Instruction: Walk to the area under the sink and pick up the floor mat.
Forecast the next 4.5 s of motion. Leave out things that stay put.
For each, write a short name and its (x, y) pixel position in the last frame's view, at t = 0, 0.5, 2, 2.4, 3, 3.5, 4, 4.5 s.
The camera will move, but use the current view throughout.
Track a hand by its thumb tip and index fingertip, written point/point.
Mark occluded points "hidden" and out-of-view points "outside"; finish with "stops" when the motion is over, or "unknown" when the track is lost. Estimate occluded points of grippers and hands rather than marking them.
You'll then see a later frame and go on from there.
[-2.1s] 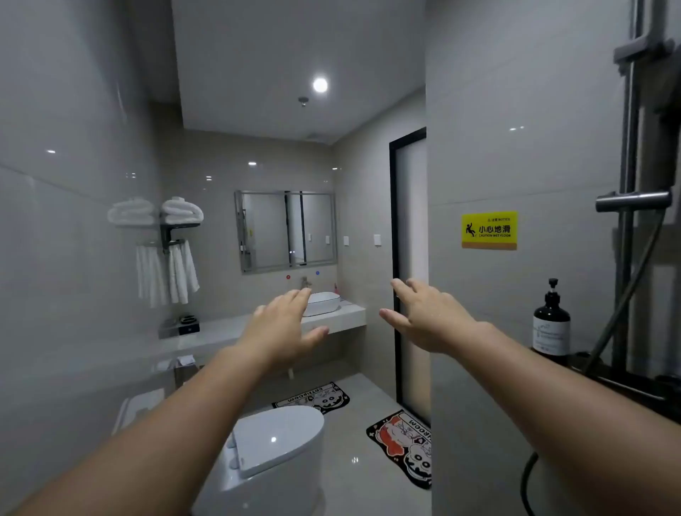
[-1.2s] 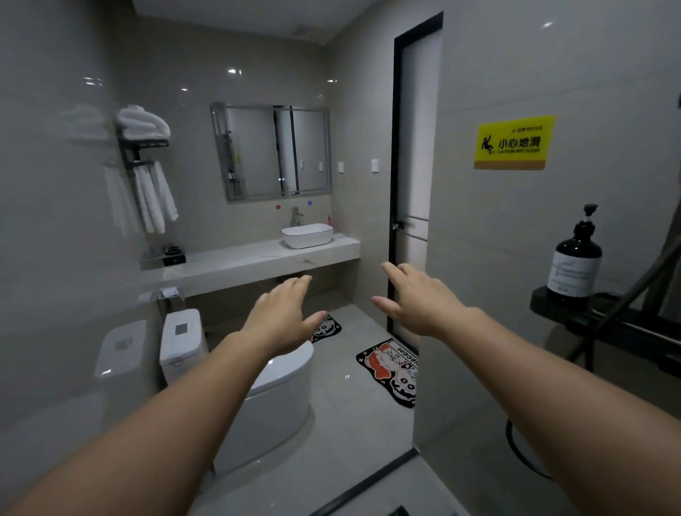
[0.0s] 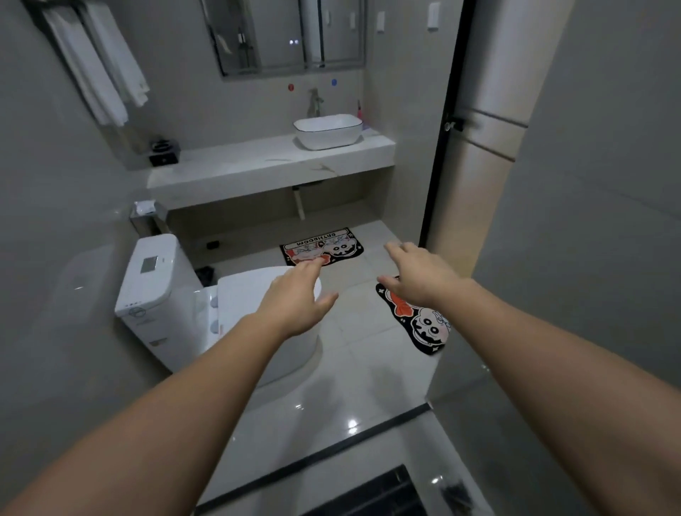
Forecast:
left hand: (335, 288)/(322, 252) (326, 261)/(316, 237) (328, 187)/(319, 177) (313, 178)/(305, 171) (309, 166)/(303, 161) (309, 163)/(304, 160) (299, 162)/(298, 161) (307, 189)/(308, 188)
right hand: (378, 274)/(387, 244) (363, 251)/(368, 229) (359, 175)/(361, 165) (343, 165)/(344, 157) (338, 155)/(341, 151) (336, 157)/(337, 156) (319, 159)/(320, 158) (322, 189)/(324, 187)

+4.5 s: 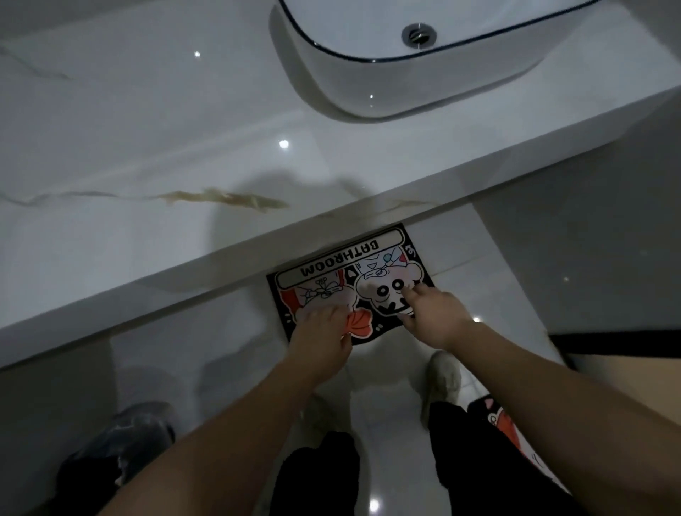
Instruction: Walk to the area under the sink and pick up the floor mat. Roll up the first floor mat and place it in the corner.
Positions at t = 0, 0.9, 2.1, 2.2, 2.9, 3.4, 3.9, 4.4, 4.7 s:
black cartoon bathroom mat: (351, 289) (351, 289) (363, 294) (366, 291) (374, 288) (372, 296) (368, 295) stops
left hand: (348, 331)/(348, 307) (354, 289)/(355, 275) (377, 273)/(374, 246) (376, 269)/(371, 244) (351, 265)/(358, 258) (349, 272)/(356, 266) (353, 272)/(354, 259) (347, 267)/(349, 266) (352, 269)/(355, 260)
right hand: (399, 312)/(399, 284) (387, 283)/(389, 271) (397, 263)/(384, 244) (393, 259)/(377, 244) (387, 253)/(367, 246) (396, 263)/(371, 253) (389, 274)/(372, 262) (389, 265)/(387, 265) (384, 271)/(383, 268)

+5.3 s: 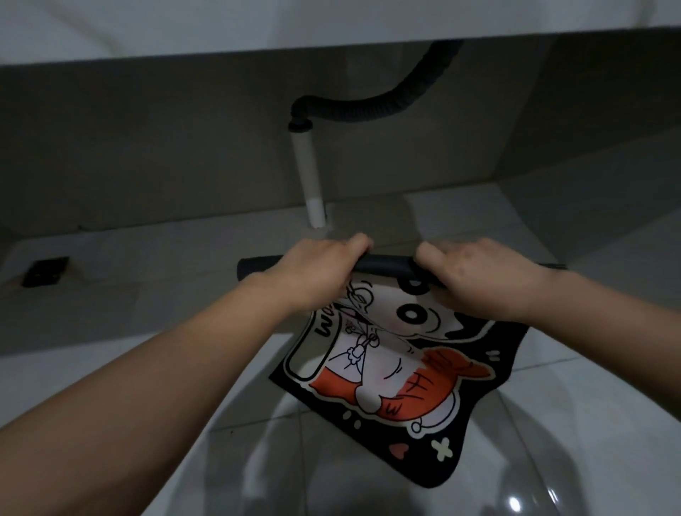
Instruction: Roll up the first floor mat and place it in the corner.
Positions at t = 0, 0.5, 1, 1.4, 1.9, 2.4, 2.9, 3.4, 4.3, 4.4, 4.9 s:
black cartoon bathroom mat: (388, 336) (383, 325) (384, 323) (382, 316) (384, 310) (380, 308) (377, 308) (368, 305) (373, 307) stops
left hand: (347, 269)/(361, 254) (358, 269)/(362, 257) (370, 273)/(373, 256) (360, 275)/(364, 257) (361, 307)/(357, 290) (370, 306)/(361, 279) (343, 295)/(353, 282) (342, 301)/(350, 290) (347, 297)/(359, 283) (341, 313)/(354, 291) (346, 298)/(354, 283)
right hand: (430, 285)/(426, 263) (421, 277)/(426, 260) (413, 275)/(414, 258) (415, 273)/(415, 256) (410, 283)/(390, 266) (402, 293)/(400, 280) (392, 313)/(393, 297) (389, 307)/(385, 283) (396, 321)/(387, 300) (402, 305)/(392, 291) (393, 329)/(391, 305)

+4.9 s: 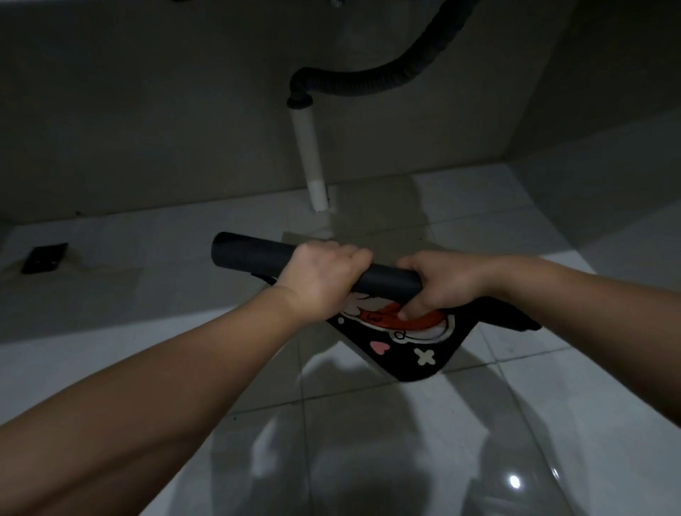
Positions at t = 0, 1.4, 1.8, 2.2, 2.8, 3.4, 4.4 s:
black cartoon bathroom mat: (381, 289) (371, 289) (375, 292) (375, 290) (374, 283) (474, 263) (604, 228)
left hand: (350, 284)/(357, 268) (355, 303)/(351, 284) (371, 319)/(365, 238) (354, 304)/(355, 281) (357, 301)/(354, 281) (419, 265)/(406, 244) (605, 245)/(590, 254)
right hand: (399, 317)/(397, 291) (396, 294)/(388, 269) (404, 302)/(395, 274) (396, 319)/(381, 253) (402, 296)/(390, 271) (476, 297)/(486, 280) (631, 287)/(631, 264)

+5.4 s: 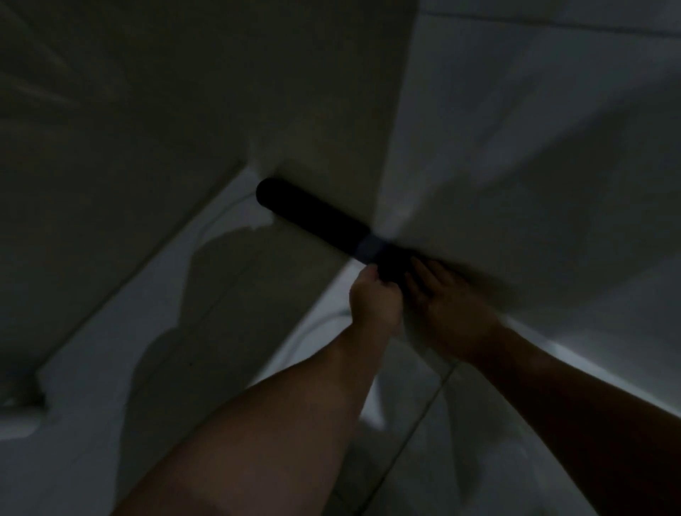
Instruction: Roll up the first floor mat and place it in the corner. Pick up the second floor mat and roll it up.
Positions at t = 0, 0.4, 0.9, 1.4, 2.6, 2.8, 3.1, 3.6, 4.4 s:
black cartoon bathroom mat: (340, 231) (403, 275) (403, 275) (403, 275) hidden hidden hidden hidden hidden
left hand: (385, 283)/(381, 271) (483, 375)/(490, 347) outside unknown
right hand: (416, 301)/(404, 265) (570, 398)/(550, 362) unknown

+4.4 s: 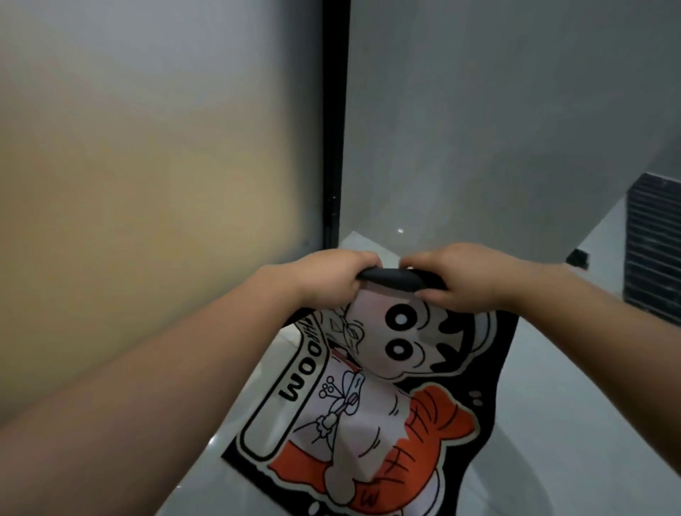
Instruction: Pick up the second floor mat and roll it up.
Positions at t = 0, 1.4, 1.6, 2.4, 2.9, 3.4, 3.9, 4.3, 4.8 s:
black cartoon bathroom mat: (378, 378) (362, 363) (362, 367) (359, 362) (362, 357) (366, 352) (364, 343) (355, 331) (362, 331)
left hand: (357, 279)/(376, 277) (311, 275)/(314, 267) (322, 273)/(333, 259) (331, 285)/(340, 273) (340, 286)/(345, 278) (349, 319)/(352, 290) (343, 315)/(348, 283) (345, 290)/(348, 283) (348, 294)/(356, 284)
right hand: (415, 292)/(400, 274) (417, 285)/(417, 273) (418, 281)/(419, 270) (413, 287)/(405, 284) (390, 322)/(381, 264) (381, 294)/(382, 287) (391, 292)/(390, 281) (392, 318)/(387, 301) (371, 331)/(368, 248)

